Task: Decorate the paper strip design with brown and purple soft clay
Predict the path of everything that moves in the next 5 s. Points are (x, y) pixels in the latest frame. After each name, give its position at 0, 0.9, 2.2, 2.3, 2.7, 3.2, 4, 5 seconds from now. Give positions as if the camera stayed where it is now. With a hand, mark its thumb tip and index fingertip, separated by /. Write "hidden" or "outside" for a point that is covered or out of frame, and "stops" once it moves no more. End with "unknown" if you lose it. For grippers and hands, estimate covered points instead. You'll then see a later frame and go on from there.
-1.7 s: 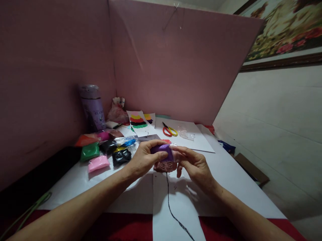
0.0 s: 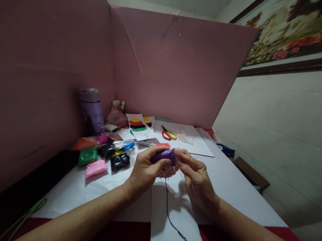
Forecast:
purple clay in clear plastic packet: (164, 157) (164, 158) (167, 162) (167, 161) (166, 159) (166, 160) (167, 163) (171, 163)
left hand: (168, 159)/(169, 150) (170, 162)/(172, 154) (172, 165)/(174, 158) (171, 163)/(173, 157) (168, 161)/(172, 155) (168, 162)/(173, 155) (169, 162)/(174, 159) (166, 161)/(174, 163)
right hand: (177, 161)/(175, 153) (177, 166)/(175, 154) (178, 157)/(182, 163) (179, 156)/(183, 163) (176, 159)/(176, 156) (177, 162)/(179, 159) (180, 168)/(181, 164) (176, 170)/(180, 168)

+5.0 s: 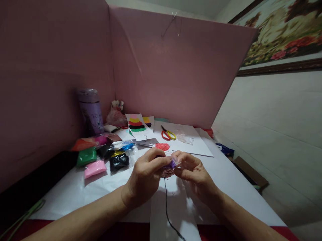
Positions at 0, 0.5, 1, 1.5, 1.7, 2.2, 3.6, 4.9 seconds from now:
purple clay in clear plastic packet: (170, 163) (163, 159) (164, 158) (164, 160) (164, 159) (164, 160) (169, 161) (165, 160)
left hand: (165, 162)/(173, 163) (168, 162)/(171, 154) (171, 161)/(171, 149) (172, 162)/(170, 152) (171, 161)/(169, 151) (171, 164)/(171, 152) (164, 160)/(172, 157) (166, 160)/(173, 162)
right hand: (175, 170)/(179, 168) (177, 164)/(174, 155) (176, 166)/(174, 151) (176, 165)/(173, 156) (176, 165)/(173, 154) (177, 169)/(172, 156) (178, 161)/(180, 165) (174, 160)/(173, 167)

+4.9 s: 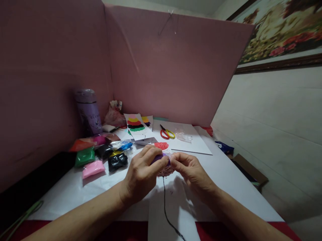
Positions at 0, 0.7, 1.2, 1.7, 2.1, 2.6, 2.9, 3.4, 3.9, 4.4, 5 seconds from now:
purple clay in clear plastic packet: (162, 159) (162, 159) (168, 160) stops
right hand: (171, 159)/(171, 165) (171, 161)/(172, 165) (174, 156)/(179, 163) (174, 156)/(180, 163) (173, 157)/(181, 164) (173, 156)/(180, 163) (173, 156)/(181, 163) (174, 154)/(177, 163) (171, 159)/(175, 165) stops

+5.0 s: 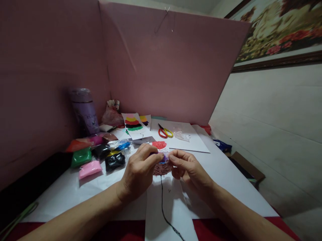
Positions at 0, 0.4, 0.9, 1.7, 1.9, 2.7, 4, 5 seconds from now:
right hand: (169, 155)/(171, 163) (167, 162)/(171, 165) (168, 165)/(175, 165) (168, 163)/(171, 163) (168, 161)/(172, 161) (170, 156)/(169, 164) (177, 152)/(172, 163) (181, 147)/(170, 156)

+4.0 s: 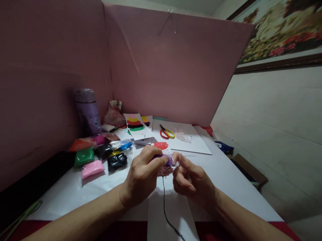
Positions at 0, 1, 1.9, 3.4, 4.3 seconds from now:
purple clay in clear plastic packet: (167, 161) (164, 158) (158, 157) (159, 160) (164, 160)
left hand: (163, 160)/(169, 162) (159, 156)/(165, 157) (163, 159)/(163, 157) (165, 162)/(162, 157) (162, 159)/(167, 160)
right hand: (179, 153)/(175, 164) (183, 148)/(172, 156) (177, 156)/(166, 155) (177, 164)/(169, 156) (171, 156)/(173, 164)

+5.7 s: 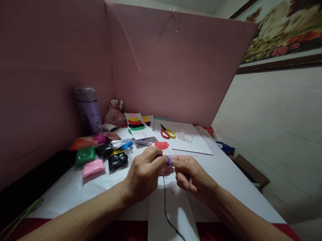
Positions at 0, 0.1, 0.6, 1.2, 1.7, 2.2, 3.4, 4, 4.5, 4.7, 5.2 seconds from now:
right hand: (170, 158)/(172, 170) (170, 158)/(172, 169) (172, 156)/(174, 165) (174, 154)/(171, 164) (172, 154)/(171, 164) (172, 157)/(173, 167) (171, 157)/(171, 165) (172, 155)/(171, 163) stops

